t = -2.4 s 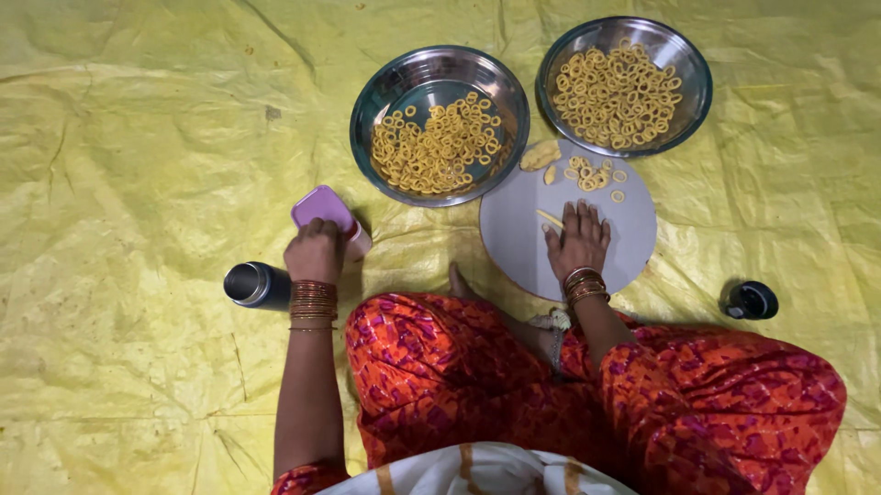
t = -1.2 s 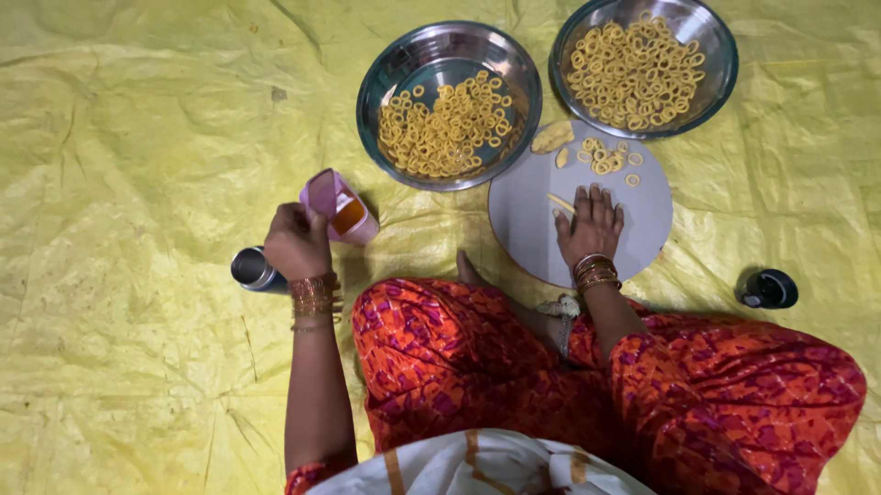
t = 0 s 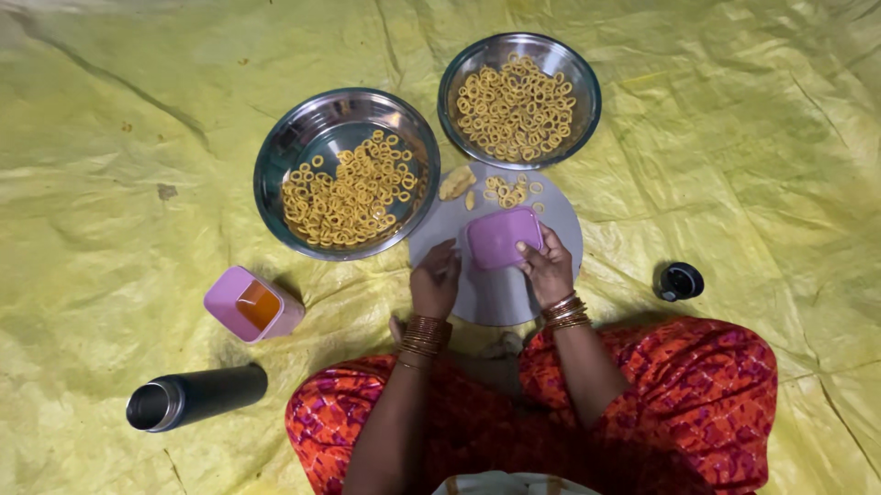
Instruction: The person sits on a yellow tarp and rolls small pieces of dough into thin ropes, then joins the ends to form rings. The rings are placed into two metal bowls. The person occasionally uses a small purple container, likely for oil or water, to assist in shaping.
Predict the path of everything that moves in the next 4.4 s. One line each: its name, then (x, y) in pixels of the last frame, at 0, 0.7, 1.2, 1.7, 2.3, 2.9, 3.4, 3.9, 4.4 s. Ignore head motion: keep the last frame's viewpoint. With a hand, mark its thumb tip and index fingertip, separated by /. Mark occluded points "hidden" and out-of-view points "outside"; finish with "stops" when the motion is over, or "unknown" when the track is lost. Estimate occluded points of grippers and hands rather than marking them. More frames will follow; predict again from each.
purple container lid: (504, 237) (511, 258) (493, 245) (497, 244) (450, 223) (246, 273) (246, 291) (249, 284) (252, 275)
left hand: (460, 258)/(457, 243) (485, 281)/(481, 284) (470, 273)/(469, 271) (465, 275)/(466, 271) (430, 260)/(430, 257) (198, 283)/(198, 274) (216, 277)/(215, 273) (261, 257)/(213, 263) (266, 262)/(217, 250)
right hand: (520, 244)/(528, 221) (517, 238)/(527, 236) (527, 238)/(523, 223) (555, 226)/(518, 223) (583, 221)/(542, 213) (494, 255)/(493, 236) (496, 257)/(494, 237) (494, 254)/(493, 233) (479, 259)/(493, 227)

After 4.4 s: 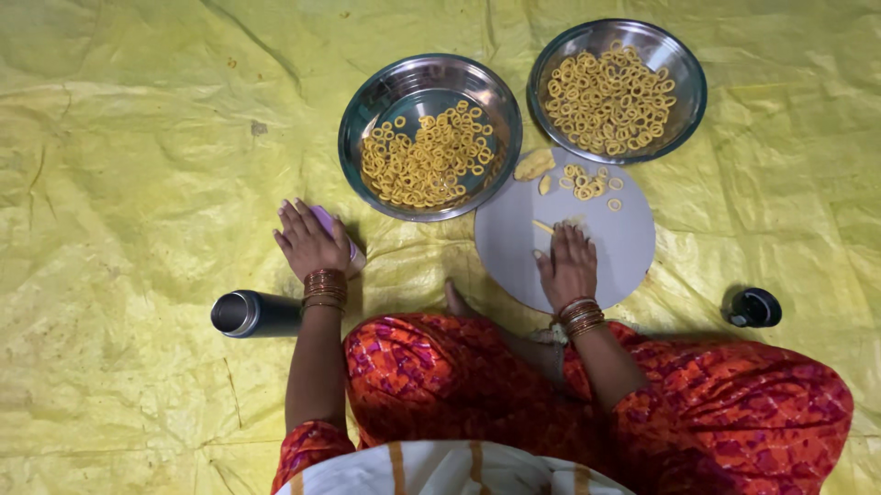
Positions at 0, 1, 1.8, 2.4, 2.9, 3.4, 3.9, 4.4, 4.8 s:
left hand: (336, 219)/(295, 200) (348, 210)/(307, 202) (464, 202)/(545, 187) (483, 228)/(511, 191) (494, 225)/(515, 189) (503, 231)/(540, 222) (515, 224)/(587, 240) (521, 232)/(593, 251) (532, 228)/(603, 242)
right hand: (540, 255)/(561, 225) (530, 256)/(568, 224) (539, 276)/(546, 250) (466, 239)/(501, 190) (477, 224)/(519, 174) (478, 205)/(518, 146) (576, 181)/(606, 147) (613, 189)/(607, 173) (649, 205)/(637, 184)

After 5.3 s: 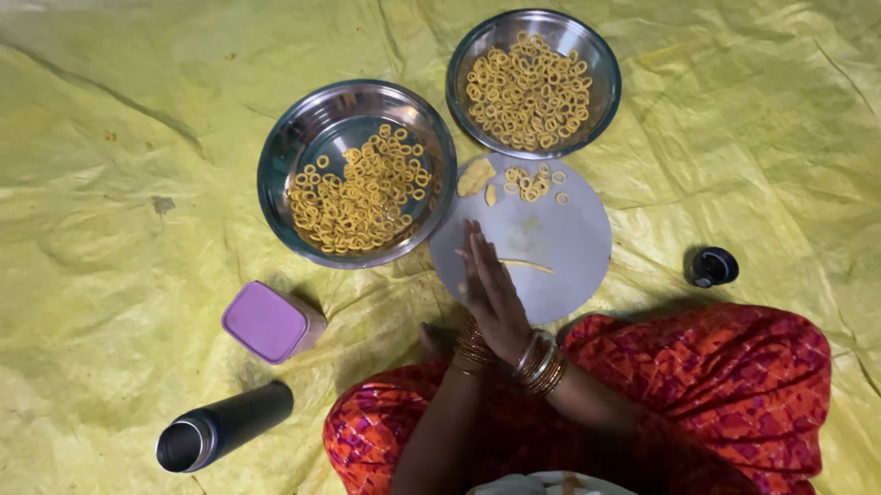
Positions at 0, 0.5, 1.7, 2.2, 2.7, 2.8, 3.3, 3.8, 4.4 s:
thin dough rope: (520, 263) (520, 263) (520, 263) (514, 258) (510, 255) (508, 269) (520, 244) (523, 236) (527, 247)
left hand: (459, 262)/(473, 228) (474, 255)/(514, 236) (435, 251)/(434, 225) (473, 247)/(483, 240) (450, 245)/(447, 228) (442, 244)/(438, 227) (431, 242)/(465, 224) (445, 237)/(466, 222) (466, 236)/(461, 239)
right hand: (460, 288)/(481, 235) (519, 159)/(508, 146) (478, 342)/(471, 295) (487, 253)/(503, 215) (471, 256)/(507, 216) (471, 288)/(498, 240) (489, 260)/(522, 217) (495, 251)/(533, 209) (504, 262)/(548, 222)

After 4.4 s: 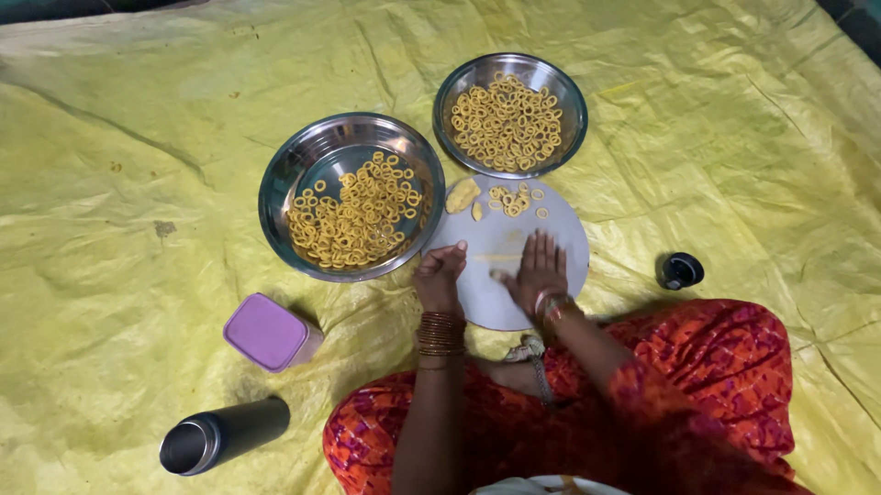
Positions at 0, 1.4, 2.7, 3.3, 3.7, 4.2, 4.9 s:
thin dough rope: (515, 257) (498, 263) (500, 281) (489, 277) (496, 277) (505, 256) (506, 267)
left hand: (461, 246)/(456, 249) (406, 251)/(420, 242) (372, 254)/(392, 237) stops
right hand: (494, 272)/(533, 233) (451, 294)/(460, 244) (451, 330)/(455, 277) (458, 323)/(455, 289) (529, 276)/(529, 273) (467, 288)/(483, 240) (466, 307)/(489, 261)

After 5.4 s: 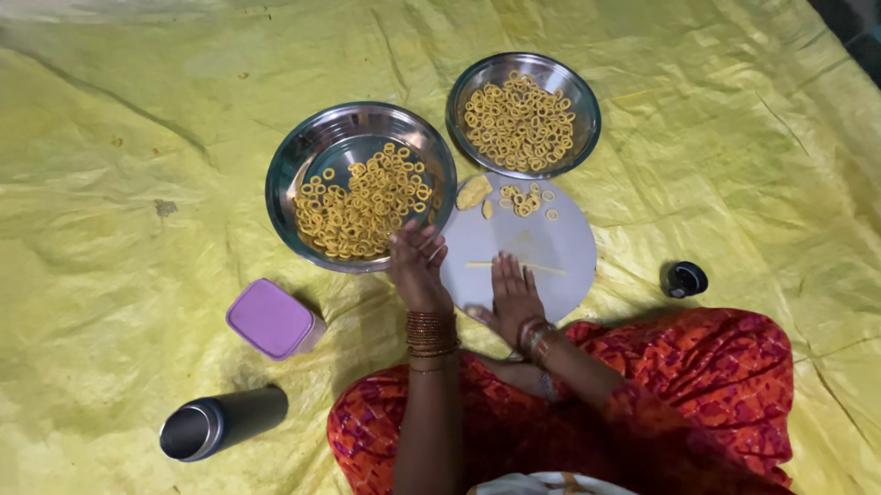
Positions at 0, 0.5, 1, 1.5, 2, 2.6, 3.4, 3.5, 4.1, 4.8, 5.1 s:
thin dough rope: (516, 265) (516, 263) (513, 255) (501, 280) (522, 268) (520, 265) (519, 257) (521, 253) (534, 253) (534, 227) (538, 228)
left hand: (392, 237)/(413, 223) (395, 236)/(416, 224) (401, 237)/(421, 225) (403, 231)/(415, 224) (407, 232)/(419, 224) (407, 235)/(422, 226) (420, 240)/(423, 233) (441, 241)/(444, 237) (509, 279)/(522, 257) (524, 271)/(518, 258) (523, 267)/(497, 250)
right hand: (469, 303)/(498, 256) (461, 287)/(480, 241) (456, 277)/(477, 235) (531, 287)/(528, 270) (502, 291)/(503, 271) (454, 285)/(468, 243) (482, 255)/(476, 226) (529, 263)/(513, 233) (556, 269)/(544, 252) (564, 229)/(559, 216) (566, 228)/(559, 218)

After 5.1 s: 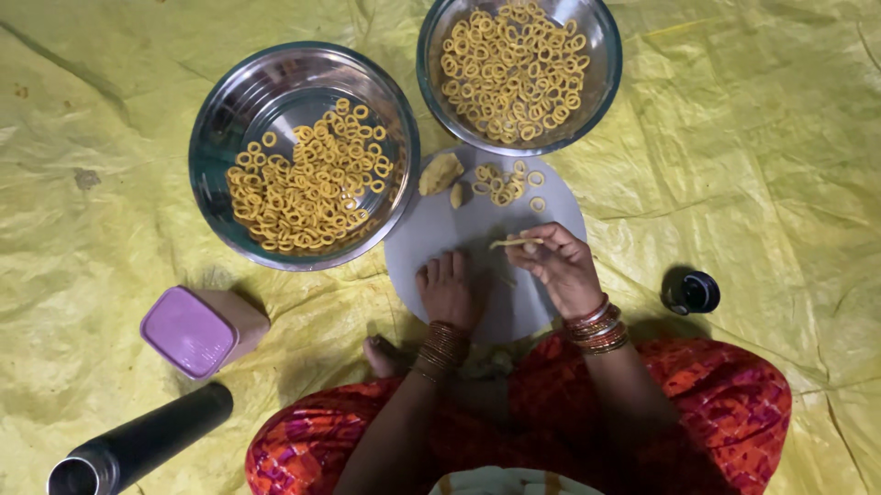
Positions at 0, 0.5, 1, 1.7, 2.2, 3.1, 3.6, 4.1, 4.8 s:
thin dough rope: (498, 245) (509, 250) (503, 262) (493, 258) (482, 255) (478, 276) (484, 267) (484, 266) (470, 268)
left hand: (488, 275)/(460, 252) (490, 262)/(508, 262) (449, 273)/(454, 268) (400, 248)/(400, 229) (389, 243)/(385, 225) (392, 237)/(388, 223) (415, 248)/(417, 234) (419, 248)/(418, 251) (424, 258)/(425, 259)
right hand: (534, 247)/(527, 235) (548, 257)/(546, 247) (547, 265)/(543, 248) (432, 295)/(435, 246) (424, 292)/(427, 237) (482, 289)/(483, 263) (547, 292)/(550, 260) (559, 268)/(554, 252) (528, 279)/(518, 261)

